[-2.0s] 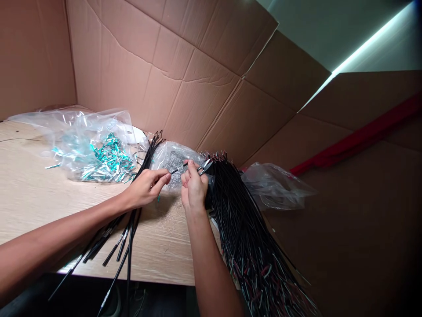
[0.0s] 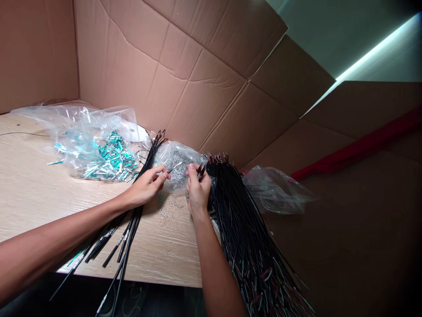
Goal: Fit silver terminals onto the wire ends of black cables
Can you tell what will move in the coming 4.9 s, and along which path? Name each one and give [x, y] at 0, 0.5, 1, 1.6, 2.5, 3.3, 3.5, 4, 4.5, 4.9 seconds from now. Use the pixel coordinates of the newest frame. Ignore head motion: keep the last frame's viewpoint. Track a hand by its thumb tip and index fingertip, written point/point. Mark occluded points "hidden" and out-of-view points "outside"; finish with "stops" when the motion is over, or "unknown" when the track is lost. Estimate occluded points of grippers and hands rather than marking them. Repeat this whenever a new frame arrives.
black thread snips: [201, 173] [191, 172] [188, 175] [185, 179] [186, 179] [189, 175] [187, 176] [195, 177] [198, 177] [201, 177]
black cable: [128, 245] [130, 242] [130, 243] [129, 243] [129, 241] [135, 233] [135, 234] [136, 236] [138, 240] [135, 234]
left hand: [172, 174]/[167, 181] [175, 177]/[170, 188] [174, 174]/[171, 183] [173, 174]/[168, 187] [175, 175]/[171, 184] [174, 169]/[176, 178] [177, 171]/[177, 181] [178, 171]/[177, 181] [181, 177]/[177, 186] [175, 167]/[176, 177]
right hand: [187, 166]/[182, 168] [179, 170]/[179, 172] unknown

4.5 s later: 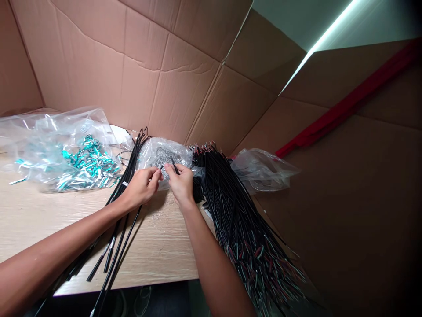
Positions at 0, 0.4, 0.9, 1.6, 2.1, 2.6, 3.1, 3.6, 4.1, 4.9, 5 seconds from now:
black thread snips: [182, 169] [183, 169] [170, 170] [171, 170] [174, 172] [171, 170] [174, 172] [170, 170] [173, 173] [174, 169] [172, 169]
left hand: [164, 172]/[162, 182] [156, 163]/[158, 173] [162, 166]/[160, 177] [161, 167]/[160, 177] [161, 169]/[161, 178] [159, 166]/[162, 174] [158, 167]/[163, 175] [160, 169]/[160, 178] [160, 172]/[157, 181] [160, 165]/[162, 174] [160, 165]/[162, 174]

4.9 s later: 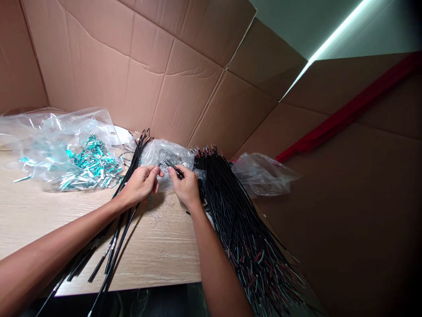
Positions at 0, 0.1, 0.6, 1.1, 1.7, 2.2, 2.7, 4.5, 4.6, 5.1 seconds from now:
black thread snips: [177, 171] [175, 171] [174, 171] [182, 172] [184, 175] hidden hidden hidden hidden [149, 151]
left hand: [163, 167]/[165, 176] [163, 167]/[165, 176] [159, 166]/[163, 175] [162, 168]/[164, 178] [165, 170]/[165, 181] [165, 171]/[165, 181] [164, 175]/[163, 175] [166, 173]/[161, 184] [166, 174]/[159, 183] [165, 176]/[160, 184]

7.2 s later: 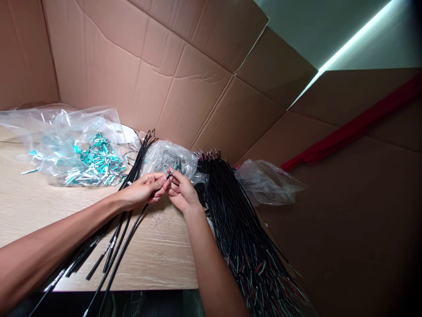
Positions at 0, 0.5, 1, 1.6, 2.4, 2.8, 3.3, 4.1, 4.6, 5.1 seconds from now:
black thread snips: hidden [187, 168] [187, 166] [180, 178] hidden hidden hidden [184, 173] [186, 169] [199, 167]
black cable: [126, 244] [121, 244] [124, 243] [121, 243] [119, 243] [121, 242] [120, 241] [120, 242] [119, 244] [117, 245]
left hand: [170, 178]/[163, 189] [170, 176]/[171, 171] [170, 173]/[167, 186] [166, 173]/[161, 183] [167, 175]/[160, 185] [167, 171]/[165, 182] [167, 174]/[162, 181] [168, 171]/[164, 183] [169, 176]/[163, 187] [167, 176]/[166, 185]
right hand: [170, 168]/[170, 173] [172, 168]/[172, 169] [184, 163]/[176, 172] [169, 171]/[165, 180] [171, 171]/[169, 183] [170, 170]/[168, 183] [174, 170]/[171, 182] [170, 171]/[171, 172] [172, 172]/[174, 174] [190, 160]/[190, 163]

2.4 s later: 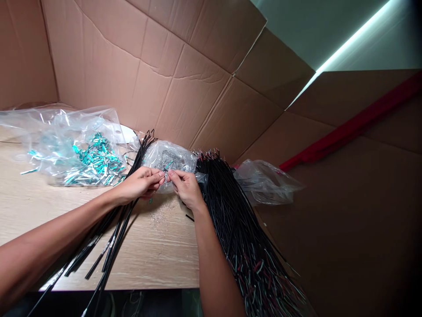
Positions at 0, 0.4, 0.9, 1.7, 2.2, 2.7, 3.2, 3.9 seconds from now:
black thread snips: hidden hidden hidden [182, 173] [185, 169] [198, 167] [133, 130] [176, 175]
right hand: [169, 171]/[168, 182] [169, 170]/[167, 182] [173, 169]/[170, 182] [169, 171]/[170, 172] [171, 172]/[173, 173] [189, 160]/[188, 163] [125, 132]/[121, 137] [164, 171]/[164, 171]

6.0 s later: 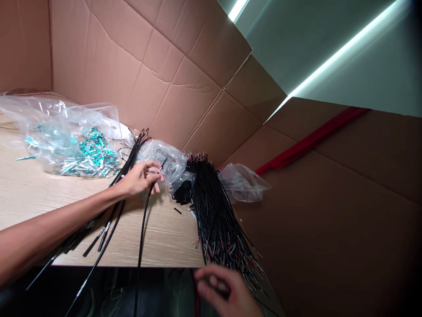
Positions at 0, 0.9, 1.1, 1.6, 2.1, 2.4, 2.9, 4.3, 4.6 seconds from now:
black thread snips: [218, 285] [185, 174] [186, 174] [189, 165] [190, 174] [190, 178] [172, 170] hidden [177, 168]
black cable: [142, 238] [133, 234] [131, 233] [125, 229] [133, 230] [143, 229] [141, 228] [138, 227] [136, 228]
left hand: [165, 176]/[162, 169] [169, 184]/[161, 195] [169, 181]/[165, 190] [165, 181]/[165, 187] [163, 175]/[166, 178] [162, 176]/[167, 181] [163, 175]/[163, 182] [162, 173]/[164, 179] [164, 177]/[157, 186]
right hand: [197, 281]/[195, 277] [179, 168]/[175, 173] [180, 165]/[176, 168] [189, 156]/[186, 164] unknown

